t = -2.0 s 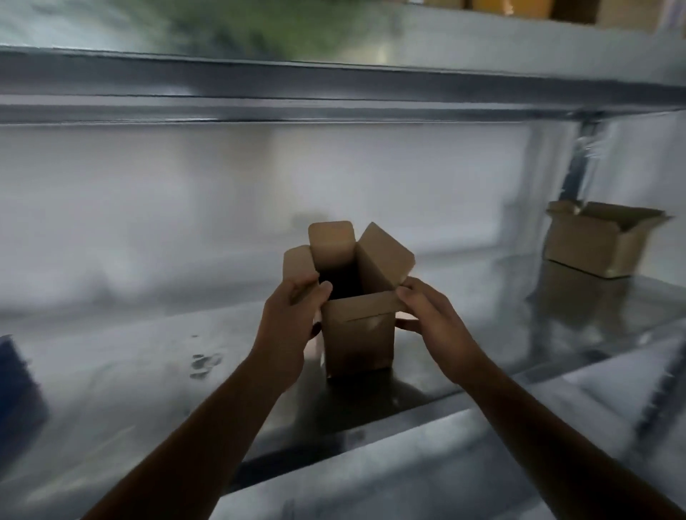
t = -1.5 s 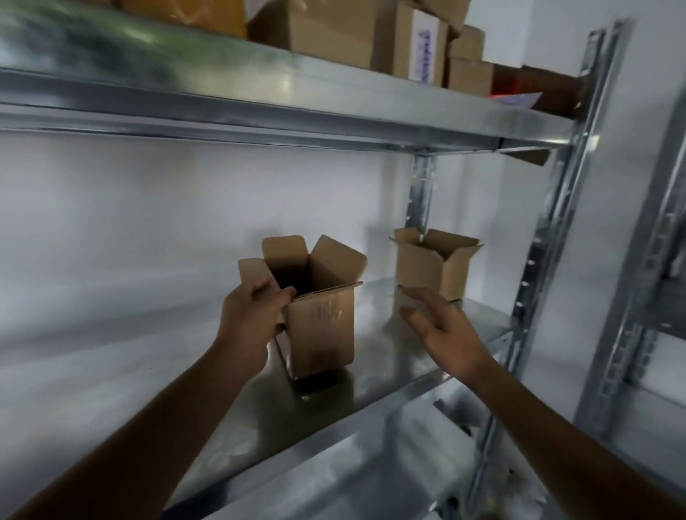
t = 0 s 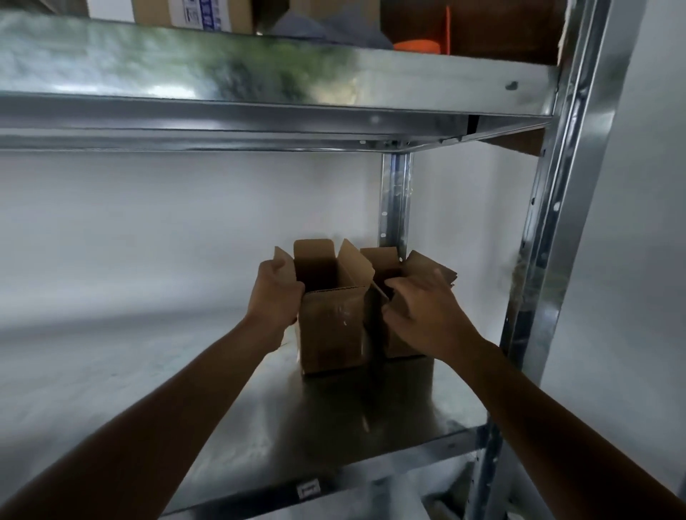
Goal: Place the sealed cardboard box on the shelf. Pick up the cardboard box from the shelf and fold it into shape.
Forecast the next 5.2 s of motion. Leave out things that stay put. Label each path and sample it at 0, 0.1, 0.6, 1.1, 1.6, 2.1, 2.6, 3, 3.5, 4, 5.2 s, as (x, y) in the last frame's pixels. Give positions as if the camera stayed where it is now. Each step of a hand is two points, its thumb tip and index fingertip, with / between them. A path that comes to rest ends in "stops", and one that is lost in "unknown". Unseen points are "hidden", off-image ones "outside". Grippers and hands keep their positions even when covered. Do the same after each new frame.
left hand: (298, 278)/(295, 265) (294, 274)/(295, 266) (266, 267)/(263, 258) outside unknown
right hand: (386, 304)/(387, 295) (383, 303)/(386, 294) (326, 294)/(324, 271) outside unknown

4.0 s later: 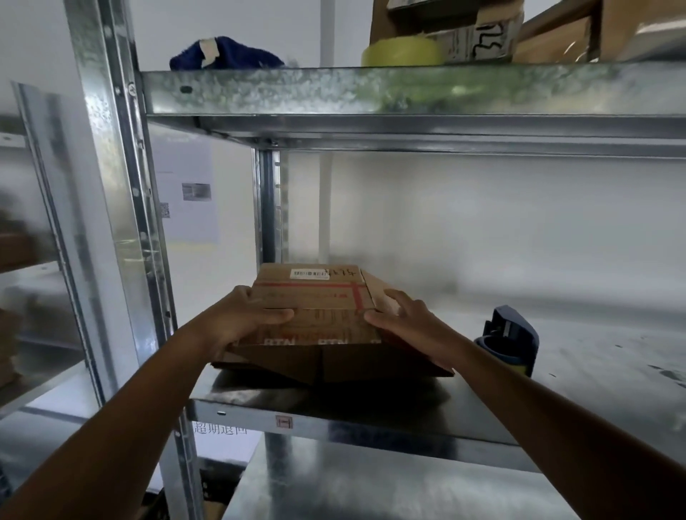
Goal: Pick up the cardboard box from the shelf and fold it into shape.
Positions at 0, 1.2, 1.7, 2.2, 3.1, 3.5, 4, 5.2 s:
cardboard box with red stripe and barcode: (316, 316) (463, 250) (591, 250) (636, 252) outside outside (657, 330) hidden
left hand: (295, 316)/(285, 302) (455, 209)/(448, 226) (620, 197)/(593, 210) (647, 202)/(656, 220) outside/(685, 265) outside/(667, 265) (654, 277)/(636, 253) unknown
right hand: (364, 311)/(376, 294) (556, 247)/(550, 214) outside outside outside outside outside unknown

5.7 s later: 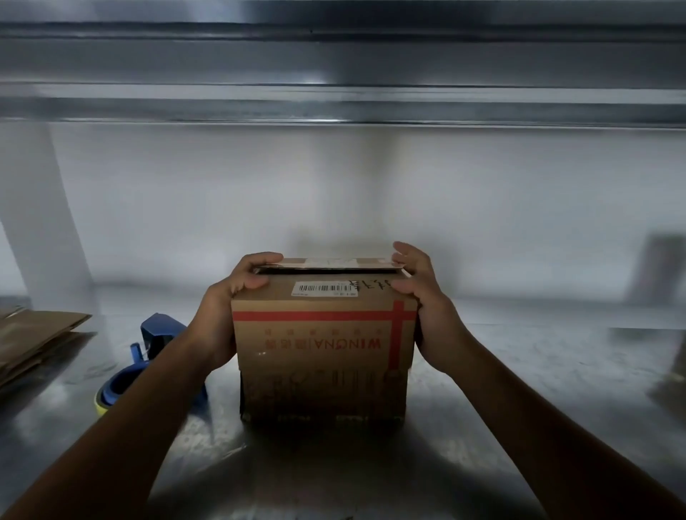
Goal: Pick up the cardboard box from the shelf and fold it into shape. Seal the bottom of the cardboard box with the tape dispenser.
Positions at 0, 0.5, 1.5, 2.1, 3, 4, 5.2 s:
cardboard box with red stripe and barcode: (324, 341) (324, 362) (326, 370) (325, 396) (250, 395) (239, 393) (222, 389)
blue tape dispenser: (145, 362) (145, 362) (145, 362) (145, 362) (110, 393) (159, 289) (230, 311)
left hand: (268, 283)/(282, 263) (256, 293)/(272, 279) (260, 307)/(273, 279) (262, 339)/(280, 319) (137, 347)/(147, 321) (180, 304)/(174, 236) (248, 328)/(254, 270)
right hand: (395, 281)/(386, 252) (403, 291)/(378, 279) (399, 316)/(377, 291) (395, 337)/(367, 325) (302, 343)/(300, 321) (299, 342)/(293, 319) (299, 295)/(283, 281)

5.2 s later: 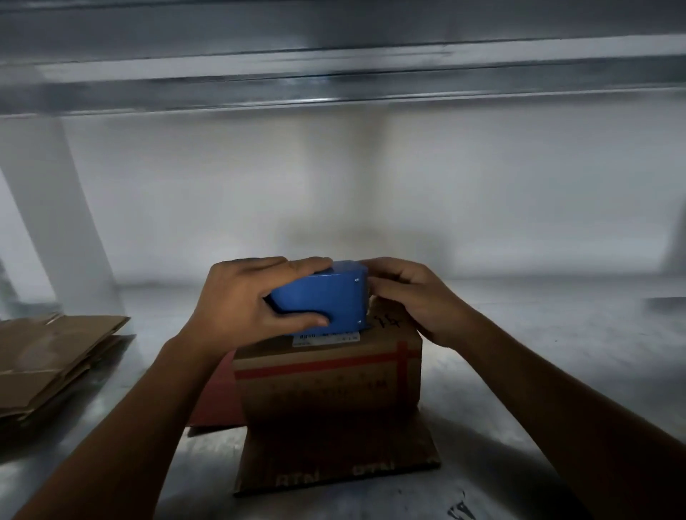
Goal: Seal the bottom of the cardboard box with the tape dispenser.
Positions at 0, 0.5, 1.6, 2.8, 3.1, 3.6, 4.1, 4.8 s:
blue tape dispenser: (319, 299) (317, 305) (315, 308) (314, 296) (294, 289) (303, 302) stops
left hand: (327, 317)/(325, 258) (323, 324)/(323, 263) (320, 327)/(318, 265) (326, 305)/(314, 258) (302, 293)/(295, 251) (311, 307)/(306, 263) stops
right hand: (364, 282)/(349, 268) (364, 285)/(342, 268) (359, 277)/(349, 278) (420, 271)/(423, 283) (401, 279)/(397, 289) (407, 297)/(403, 299) (411, 311)/(411, 316) (396, 311)/(392, 324)

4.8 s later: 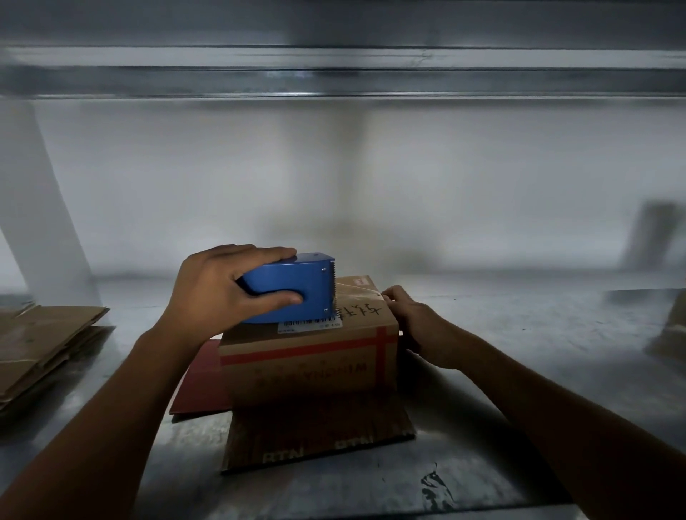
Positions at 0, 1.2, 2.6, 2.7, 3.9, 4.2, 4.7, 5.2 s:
cardboard box with red stripe and barcode: (309, 361) (316, 360) (296, 370) (295, 371) (285, 367) (281, 371) (274, 371) (273, 367)
blue tape dispenser: (287, 287) (291, 274) (177, 292) (179, 292) (137, 302) (134, 306) (110, 325) (111, 328)
left hand: (297, 295)/(289, 252) (304, 272)/(301, 239) (203, 270)/(214, 262) (205, 269)/(216, 265) (162, 271)/(175, 275) (167, 272)/(172, 281) (146, 297)/(147, 306) (152, 300)/(148, 303)
right hand: (377, 299)/(373, 310) (340, 312)/(336, 272) (257, 324)/(266, 291) (260, 324)/(269, 293) (227, 330)/(253, 290) (227, 332)/(253, 292) (224, 331)/(251, 290) (211, 327)/(237, 315)

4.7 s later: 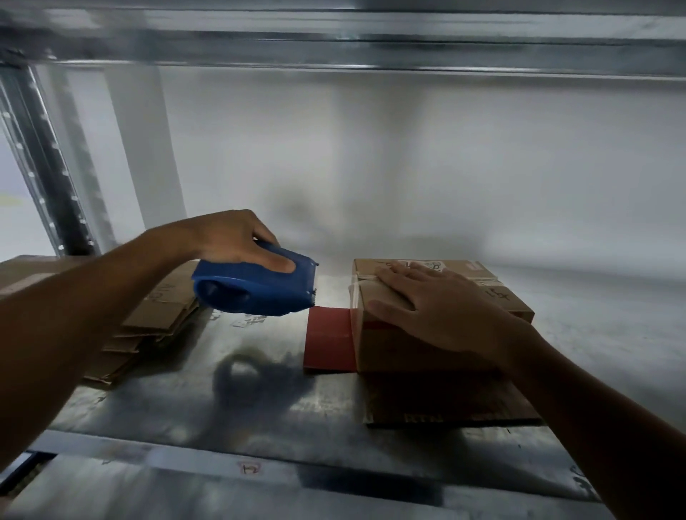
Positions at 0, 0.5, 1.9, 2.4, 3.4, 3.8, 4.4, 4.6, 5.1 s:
blue tape dispenser: (257, 282) (259, 284) (294, 262) (270, 274) (287, 284) (287, 290) (288, 294) (286, 296) (286, 289)
left hand: (293, 260)/(282, 269) (301, 263)/(282, 266) (307, 258)/(288, 241) (289, 268)/(260, 252) (299, 279)/(277, 264) (298, 285)/(275, 272) (299, 291)/(276, 275) (299, 294)/(275, 277) (296, 289)/(272, 276)
right hand: (374, 300)/(374, 264) (357, 295)/(365, 287) (335, 314)/(348, 259) (341, 314)/(346, 262) (339, 312)/(340, 293) (341, 315)/(327, 286) (336, 311)/(341, 299) (338, 312)/(321, 267) (366, 325)/(360, 262)

